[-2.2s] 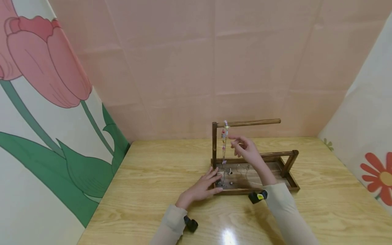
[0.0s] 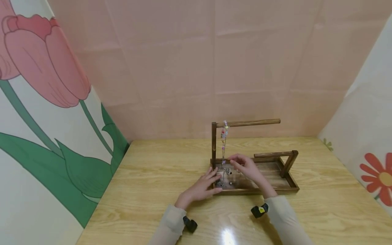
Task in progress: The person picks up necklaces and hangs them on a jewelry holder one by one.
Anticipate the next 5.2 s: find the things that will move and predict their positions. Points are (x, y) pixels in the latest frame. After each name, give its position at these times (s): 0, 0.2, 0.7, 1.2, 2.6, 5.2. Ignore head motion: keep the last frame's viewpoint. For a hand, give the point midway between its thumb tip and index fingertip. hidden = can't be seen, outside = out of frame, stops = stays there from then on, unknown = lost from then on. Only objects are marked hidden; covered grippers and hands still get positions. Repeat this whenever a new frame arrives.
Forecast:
right hand: (237, 161) (238, 162) (239, 164) (240, 165) (245, 171) (248, 165)

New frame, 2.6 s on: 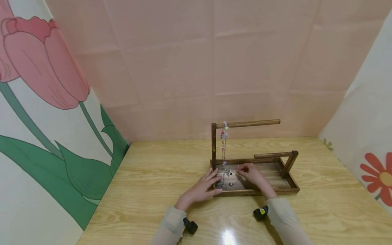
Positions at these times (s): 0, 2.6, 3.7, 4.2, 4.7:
right hand: (245, 171) (248, 166) (244, 160) stops

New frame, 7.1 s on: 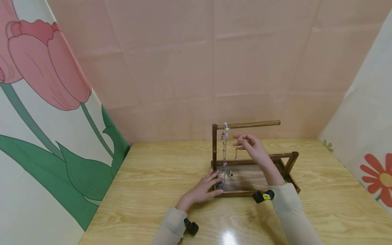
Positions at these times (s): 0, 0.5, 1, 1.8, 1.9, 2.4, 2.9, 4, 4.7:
thin gold pendant necklace: (236, 152) (241, 150) (247, 149) (255, 147) (256, 147) (264, 145) (270, 143) (278, 141) (279, 137)
right hand: (246, 140) (250, 137) (256, 135) (266, 133) (267, 132) (275, 131) (281, 131) (289, 129) (290, 123)

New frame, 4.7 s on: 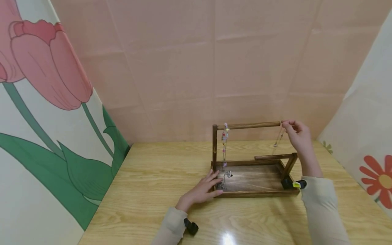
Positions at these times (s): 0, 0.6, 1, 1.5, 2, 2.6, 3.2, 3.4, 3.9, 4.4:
thin gold pendant necklace: (279, 137) (275, 137) (275, 136) (267, 135) (264, 133) (261, 133) (259, 133) (257, 133) (255, 134) (254, 134)
right hand: (290, 124) (287, 121) (284, 119) (278, 118) (276, 116) (273, 116) (271, 116) (269, 116) (267, 117) (264, 118)

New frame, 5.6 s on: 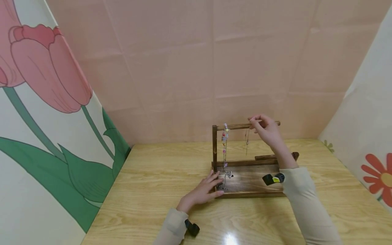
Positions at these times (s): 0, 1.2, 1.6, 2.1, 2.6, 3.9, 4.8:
thin gold pendant necklace: (247, 137) (245, 139) (244, 140) stops
right hand: (258, 121) (257, 126) (257, 128) (257, 131) (256, 133) (254, 141) (250, 147)

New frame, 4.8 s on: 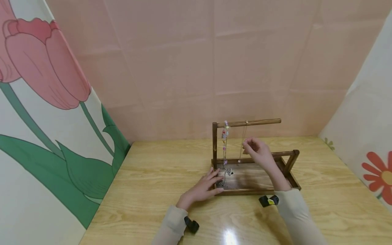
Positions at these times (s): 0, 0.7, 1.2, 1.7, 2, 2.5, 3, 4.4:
right hand: (251, 145) (245, 151) (243, 155) (239, 158) (237, 161) (235, 165) (234, 169) (235, 175)

